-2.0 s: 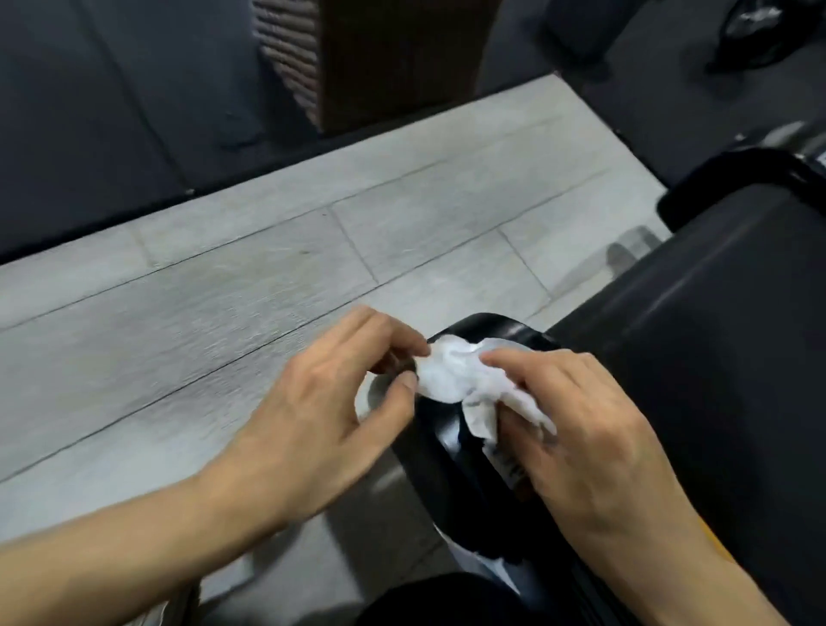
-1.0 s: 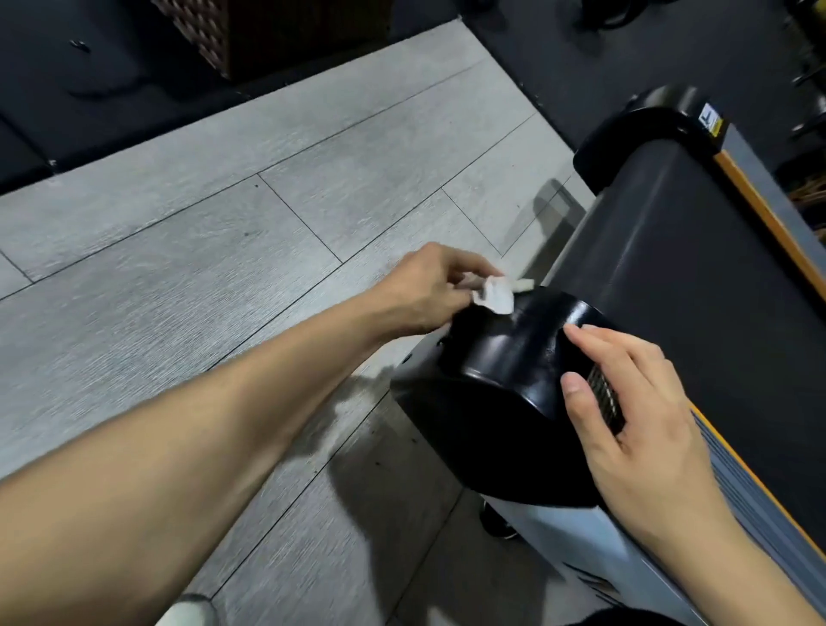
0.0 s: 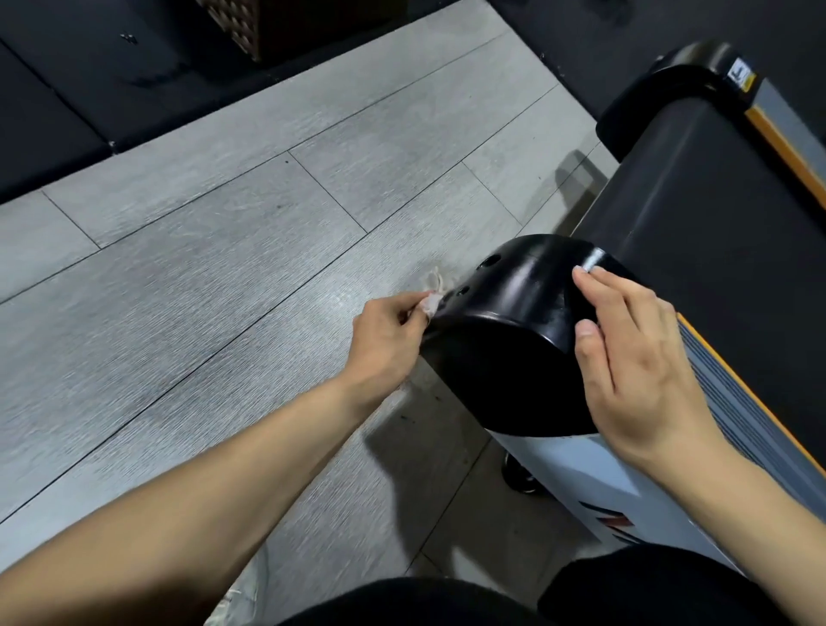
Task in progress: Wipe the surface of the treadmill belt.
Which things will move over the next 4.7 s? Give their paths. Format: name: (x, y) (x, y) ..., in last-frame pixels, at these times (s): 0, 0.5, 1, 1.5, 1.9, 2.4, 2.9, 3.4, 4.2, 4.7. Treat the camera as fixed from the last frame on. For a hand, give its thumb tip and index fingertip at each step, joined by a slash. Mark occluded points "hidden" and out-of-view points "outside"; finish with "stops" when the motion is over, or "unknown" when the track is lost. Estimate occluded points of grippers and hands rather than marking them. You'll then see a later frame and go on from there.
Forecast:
crumpled white wipe: (432, 298) (492, 278) (461, 322) (545, 374) (508, 408) (482, 350) (436, 322) (562, 268) (691, 308) outside
left hand: (434, 295)/(443, 296) (478, 282)/(486, 268) (483, 336)/(484, 343) (588, 387)/(566, 395) (532, 416)/(521, 402) (505, 359)/(489, 340) (448, 335)/(444, 333) (570, 282)/(559, 262) (695, 360)/(688, 347) outside
right hand: (589, 323)/(583, 273) (594, 290)/(581, 268) (604, 310)/(577, 276) (599, 305)/(580, 273) (604, 307)/(582, 280) (610, 306)/(586, 278) (613, 311)/(590, 284) (628, 305)/(599, 282) outside/(808, 393) outside

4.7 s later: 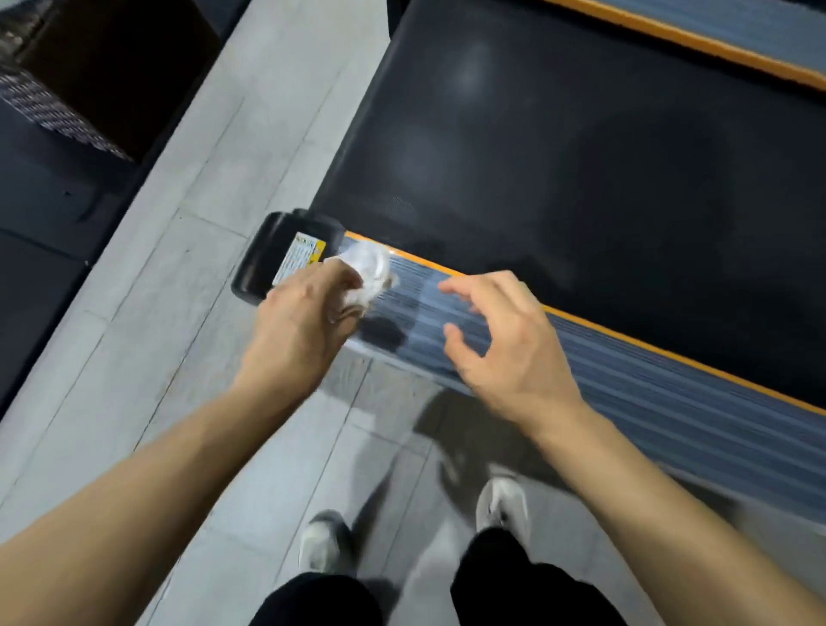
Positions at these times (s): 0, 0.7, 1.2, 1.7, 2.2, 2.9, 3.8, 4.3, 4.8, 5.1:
crumpled white wipe: (364, 271) outside outside outside outside outside outside outside outside outside
left hand: (355, 317)/(355, 289) outside/(656, 618) outside outside outside outside outside outside outside outside
right hand: (451, 328)/(443, 289) outside/(626, 616) outside outside outside outside outside outside outside outside

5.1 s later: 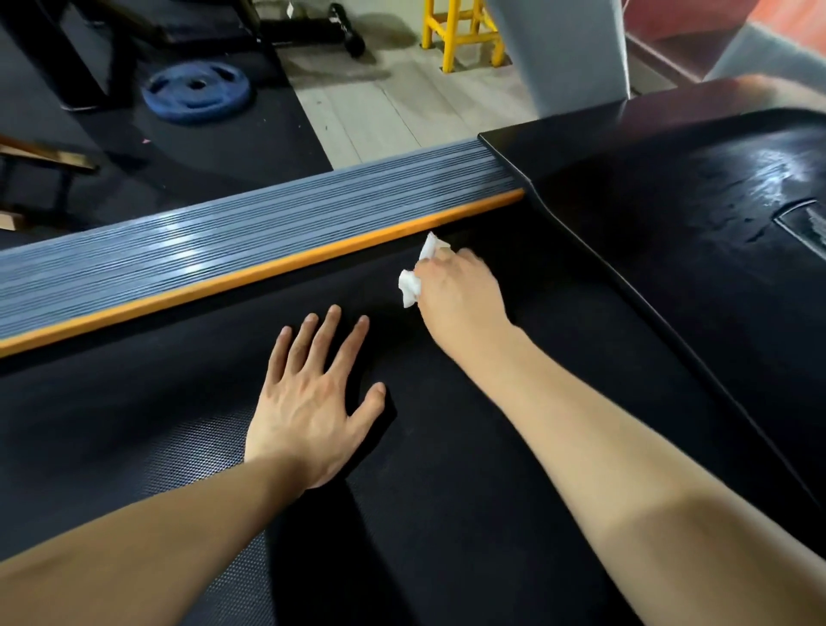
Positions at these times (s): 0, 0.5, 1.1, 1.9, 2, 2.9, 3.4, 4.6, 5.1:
crumpled white wipe: (423, 267) (482, 238) (458, 234) (503, 255) (541, 246) (607, 301) (612, 345) (522, 514) (744, 522)
left hand: (379, 379)/(361, 313) (379, 380)/(361, 315) (377, 380)/(361, 316) (379, 383)/(359, 319) (379, 383)/(359, 319) (379, 382)/(359, 317) (377, 379)/(360, 318) outside/(391, 552) outside/(390, 550)
right hand: (432, 284)/(426, 280) (479, 251)/(492, 260) (453, 239)/(449, 244) (505, 277)/(506, 276) (553, 265)/(543, 253) (620, 327)/(607, 313) (620, 368)/(605, 373) (590, 553)/(542, 514) (766, 580)/(722, 555)

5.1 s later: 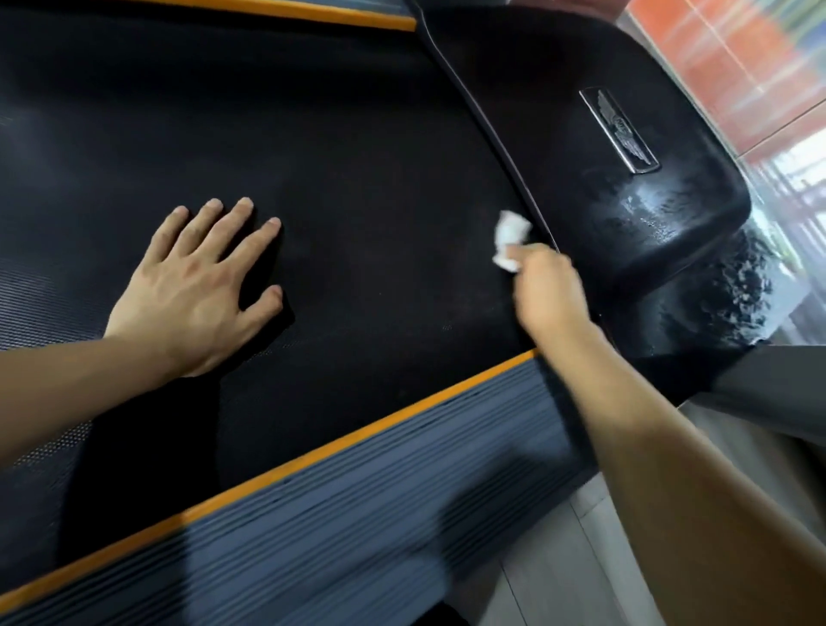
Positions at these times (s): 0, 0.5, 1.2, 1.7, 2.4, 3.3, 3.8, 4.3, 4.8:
crumpled white wipe: (511, 240) (525, 272) (536, 283) (544, 276) (427, 291) (353, 279) (240, 75) (243, 16) (246, 23)
left hand: (279, 286)/(269, 219) (276, 285)/(265, 218) (278, 285)/(268, 218) (277, 285)/(267, 218) (278, 287)/(267, 221) (170, 280)/(188, 224) outside outside outside
right hand: (515, 271)/(497, 269) (528, 290)/(522, 286) (534, 300)/(539, 287) (553, 287)/(551, 280) (444, 315)/(424, 304) (385, 301)/(353, 282) (273, 83)/(254, 76) (222, 36)/(242, 43) (258, 39)/(260, 23)

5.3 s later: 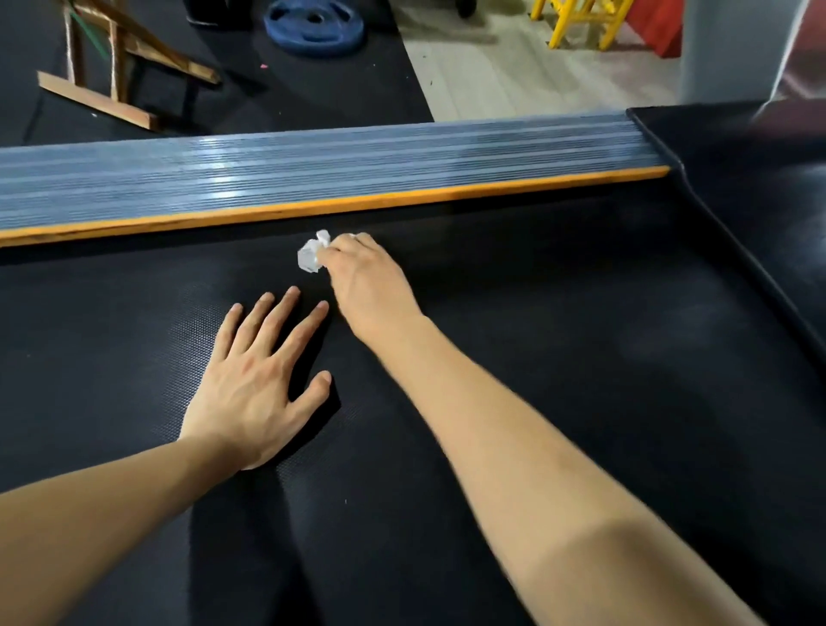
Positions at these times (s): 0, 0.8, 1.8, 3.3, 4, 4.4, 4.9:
crumpled white wipe: (315, 252) (516, 249) (454, 232) (491, 271) (452, 233) (454, 242) (533, 284)
left hand: (326, 370)/(320, 305) (324, 369)/(311, 299) (315, 360)/(294, 294) stops
right hand: (331, 271)/(312, 261) (536, 271)/(517, 264) (469, 257)/(466, 256) (523, 282)/(502, 269) (452, 240)/(454, 246) (460, 230)/(466, 234) (547, 271)/(525, 248)

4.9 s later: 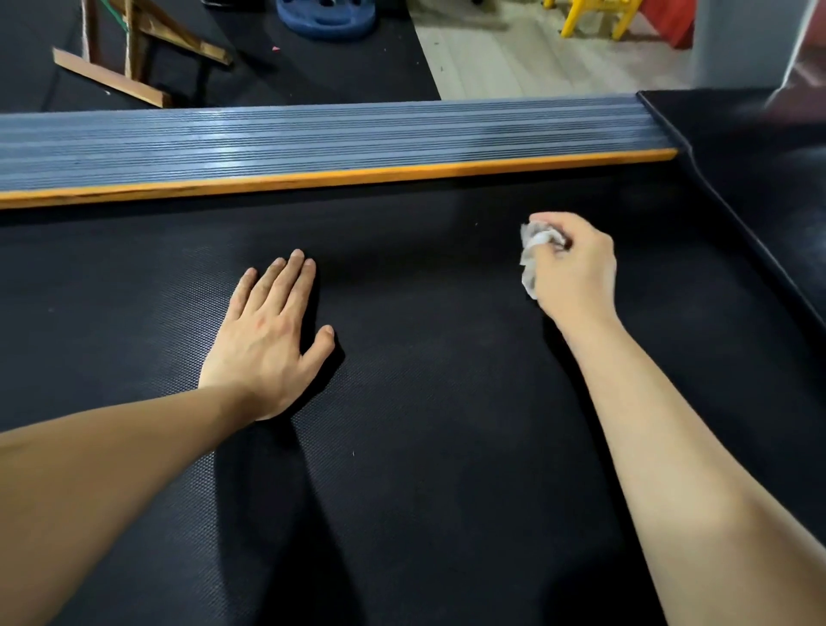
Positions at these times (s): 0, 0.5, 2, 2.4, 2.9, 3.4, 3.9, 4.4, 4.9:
crumpled white wipe: (538, 256) (542, 286) (492, 286) (519, 217) (530, 226) (544, 270) (551, 277) (397, 341) (360, 385)
left hand: (327, 324)/(305, 262) (326, 325)/(304, 263) (327, 324)/(305, 261) (326, 325)/(304, 263) (326, 324)/(306, 262) (326, 324)/(306, 262) (327, 327)/(306, 262) (317, 511)/(294, 427) (326, 544)/(298, 453)
right hand: (552, 243)/(532, 220) (554, 299)/(537, 281) (490, 306)/(478, 293) (535, 237)/(510, 221) (547, 254)/(525, 238) (559, 286)/(538, 261) (565, 287)/(554, 281) (409, 365)/(438, 356) (374, 414)/(360, 436)

